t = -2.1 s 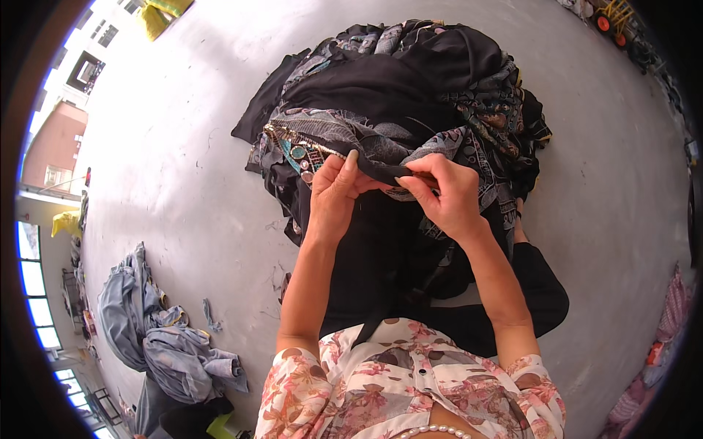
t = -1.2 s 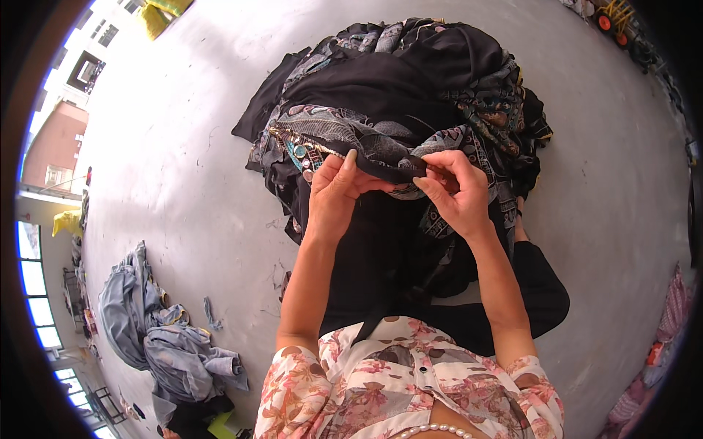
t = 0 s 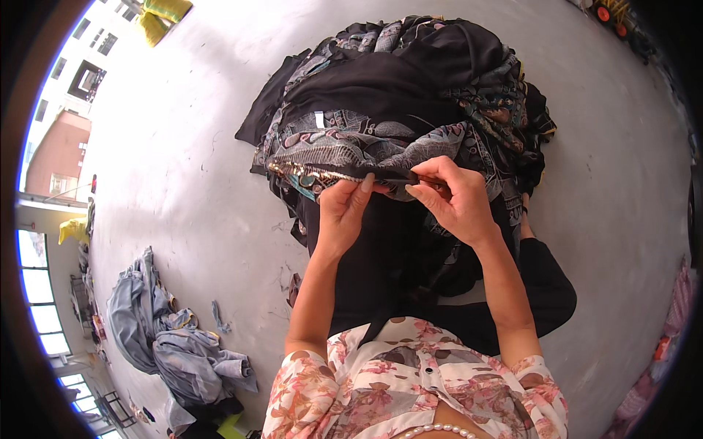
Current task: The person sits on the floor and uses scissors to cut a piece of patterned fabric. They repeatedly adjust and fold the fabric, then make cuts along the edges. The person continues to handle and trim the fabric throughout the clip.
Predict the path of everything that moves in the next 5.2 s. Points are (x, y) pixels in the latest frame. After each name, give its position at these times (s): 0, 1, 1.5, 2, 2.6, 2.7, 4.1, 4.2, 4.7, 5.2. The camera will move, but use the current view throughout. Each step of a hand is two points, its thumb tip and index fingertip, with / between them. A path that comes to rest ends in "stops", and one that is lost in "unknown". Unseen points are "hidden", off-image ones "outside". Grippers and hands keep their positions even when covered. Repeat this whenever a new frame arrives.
black garment with sequined patterned panels: (368, 151) (369, 156) (369, 157) (365, 158) (380, 152) (382, 153) (416, 186) (415, 185) (417, 176) (405, 174)
small thread snip scissors: (415, 181) (416, 183) (426, 182) (446, 178) (487, 161) (494, 164) (542, 203) (543, 202) (545, 206) (543, 180)
left hand: (367, 180)/(377, 185) (380, 190)/(385, 189) (386, 194)/(388, 189) (388, 202)/(398, 192) (281, 134)/(296, 131) (258, 130)/(271, 123) (469, 252)/(474, 232) (463, 240)/(465, 224) (407, 171)/(406, 168) (384, 161)/(402, 169)
right hand: (410, 187)/(419, 174) (412, 193)/(423, 179) (416, 191)/(428, 178) (425, 171)/(435, 164) (485, 166)/(484, 162) (492, 169)/(491, 165) (534, 204)/(530, 193) (535, 205)/(531, 194) (537, 205)/(534, 200) (527, 175)/(522, 171)

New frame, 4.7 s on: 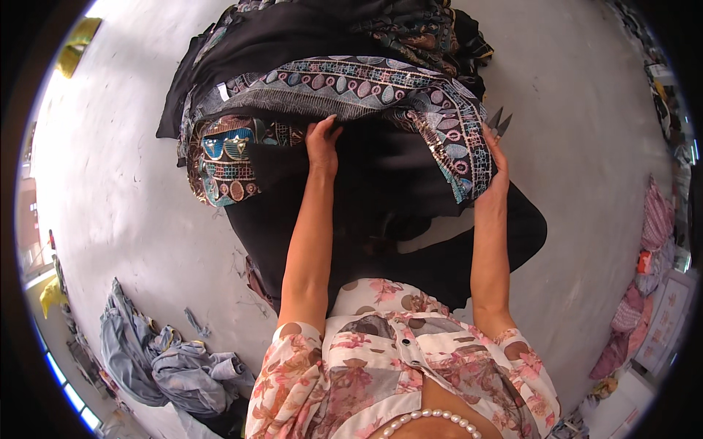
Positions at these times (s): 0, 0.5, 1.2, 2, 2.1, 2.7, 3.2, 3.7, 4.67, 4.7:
black garment with sequined patterned panels: (346, 121) (331, 121) (290, 112) (292, 131) (288, 142) (305, 135) (326, 126) (335, 139) (326, 139) (333, 135)
small thread snip scissors: (495, 126) (488, 96) (331, 118) (415, 145) (434, 153) (413, 170) (449, 179) (408, 187) (317, 191) (317, 188)
left hand: (328, 116)/(327, 114) (287, 112)/(310, 115) (269, 112)/(301, 117) (114, 147)/(116, 131) (94, 190)/(93, 174) (327, 184)/(352, 148) (170, 113)/(177, 104) (331, 179)/(351, 165) (212, 126)/(217, 111) (213, 124)/(219, 109)
right hand: (486, 126)/(482, 121) (467, 93)/(460, 90) (329, 129)/(344, 111) (405, 149)/(414, 133) (426, 152)/(429, 146) (406, 170)/(409, 172) (437, 178)/(438, 184) (404, 188)/(406, 187) (313, 186)/(328, 168) (314, 184)/(329, 168)

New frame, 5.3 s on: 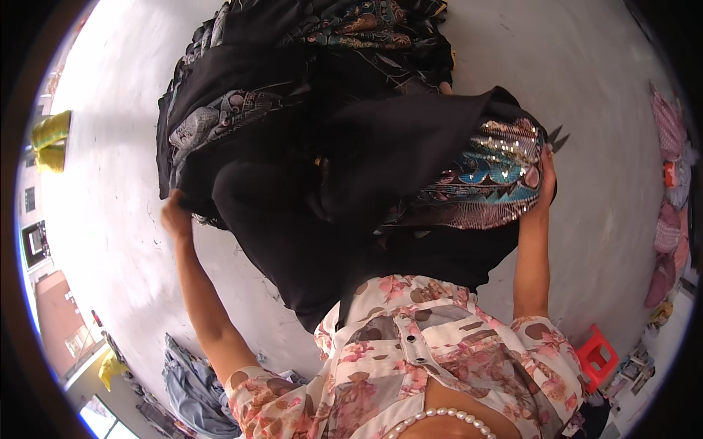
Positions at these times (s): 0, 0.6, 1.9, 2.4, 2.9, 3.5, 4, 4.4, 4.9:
black garment with sequined patterned panels: (362, 154) (316, 131) (353, 131) (335, 130) (340, 130) (354, 126) (341, 127) (341, 122) (342, 120)
small thread snip scissors: (554, 143) outside (510, 96) (516, 65) (508, 63) (537, 84) (443, 76) (393, 128) (388, 125)
left hand: (180, 205)/(183, 197) (343, 151)/(341, 148) (211, 173)/(223, 169) (152, 188)/(158, 171) (282, 135)/(301, 139) (380, 133)/(371, 110) (363, 145)/(364, 130) (364, 143)/(367, 127) (364, 140)/(367, 124)
right hand: (543, 145)/(531, 134) (366, 4)/(361, 11) (500, 95)/(500, 97) (499, 56)/(500, 58) (490, 49)/(488, 44) (514, 77)/(511, 73) (436, 82)/(446, 67) (390, 133)/(394, 111) (387, 136)/(396, 114)

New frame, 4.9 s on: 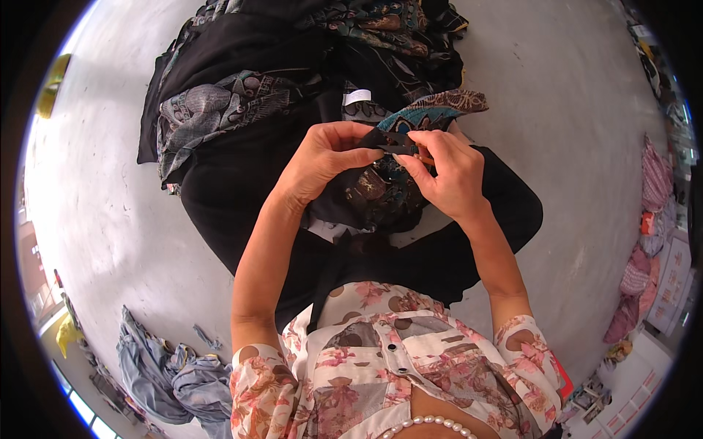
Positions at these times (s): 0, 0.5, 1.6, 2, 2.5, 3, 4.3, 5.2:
black garment with sequined patterned panels: (362, 132) (359, 131) (354, 133) (354, 128) (354, 132) (326, 127) (322, 127) (303, 123)
small thread snip scissors: (404, 146) (403, 146) (401, 178) (391, 144) (425, 121) hidden (342, 193) (401, 93)
left hand: (377, 155)/(381, 139) (378, 158)/(383, 140) (347, 139)/(332, 131) (354, 143)/(338, 132) (353, 144)/(339, 131) (146, 108)/(129, 111) (303, 145)/(304, 135) (359, 156)/(345, 133)
right hand: (401, 156)/(414, 137) (397, 154)/(413, 134) (393, 164)/(397, 157) (385, 148)/(399, 131) (402, 129)/(415, 107) (425, 121)/(434, 113) (340, 195)/(342, 190) (381, 94)/(387, 111)

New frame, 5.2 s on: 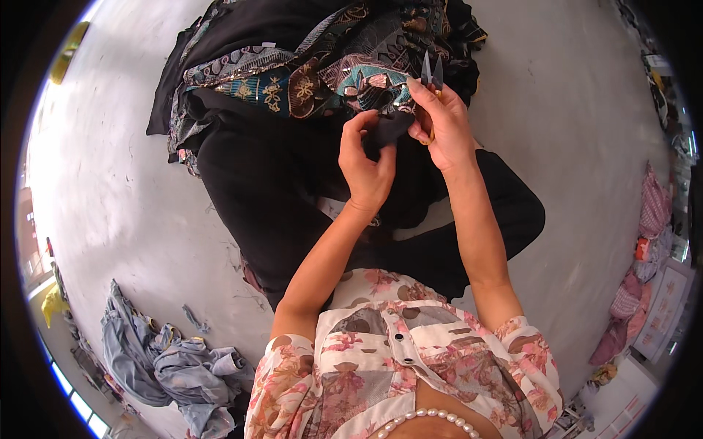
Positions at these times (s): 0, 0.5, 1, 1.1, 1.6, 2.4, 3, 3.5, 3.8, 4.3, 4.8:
black garment with sequined patterned panels: (335, 99) (330, 99) (317, 98) (313, 103) (340, 105) (313, 87) (335, 101) (337, 102) (361, 105) (300, 72) (299, 86)
small thread snip scissors: (432, 82) (408, 76) (409, 89) (366, 112) (555, 58) (466, 117) (407, 168) (439, 122) (468, 80) (384, 89) (375, 102)
left hand: (382, 139)/(372, 115) (378, 139)/(374, 123) (337, 124)/(354, 117) (345, 115)/(359, 115) (310, 164)/(312, 154) (170, 113)/(182, 99) (212, 198)/(203, 193) (407, 177)/(395, 148) (311, 81)/(331, 76) (183, 109)/(187, 104) (184, 145)/(184, 141)
right hand: (415, 80)/(417, 97) (381, 83)/(390, 97) (372, 101)/(376, 86) (350, 123)/(356, 103) (533, 37)/(536, 52) (452, 116)/(448, 125) (397, 167)/(401, 171) (399, 69)/(394, 72) (452, 76)/(449, 76) (373, 93)/(373, 100) (363, 106)/(367, 109)

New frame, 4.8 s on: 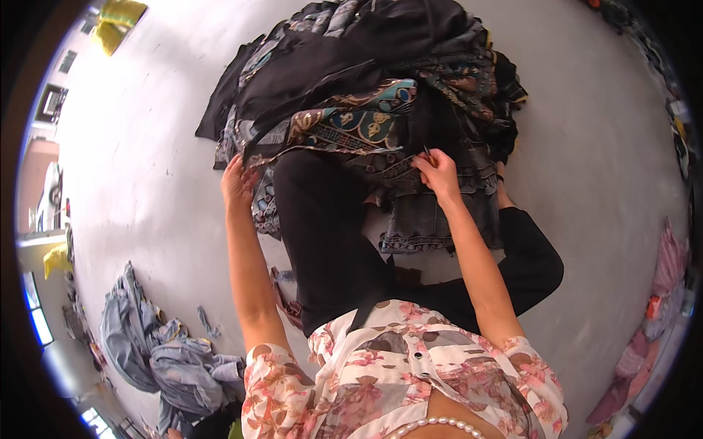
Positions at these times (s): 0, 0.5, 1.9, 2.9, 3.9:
black garment with sequined patterned panels: (357, 126) (336, 127) (332, 119) (332, 130) (357, 111)
small thread snip scissors: (427, 155) (449, 187) (446, 155) (373, 105) (394, 107)
left hand: (241, 158)/(241, 154) (276, 113)/(271, 128) (280, 74)/(282, 87) (320, 61)/(320, 72) (337, 33)/(334, 48)
right hand: (416, 157)/(419, 160) (441, 191)/(443, 195) (442, 161)/(445, 154) (368, 113)/(385, 105) (378, 113)/(395, 112)

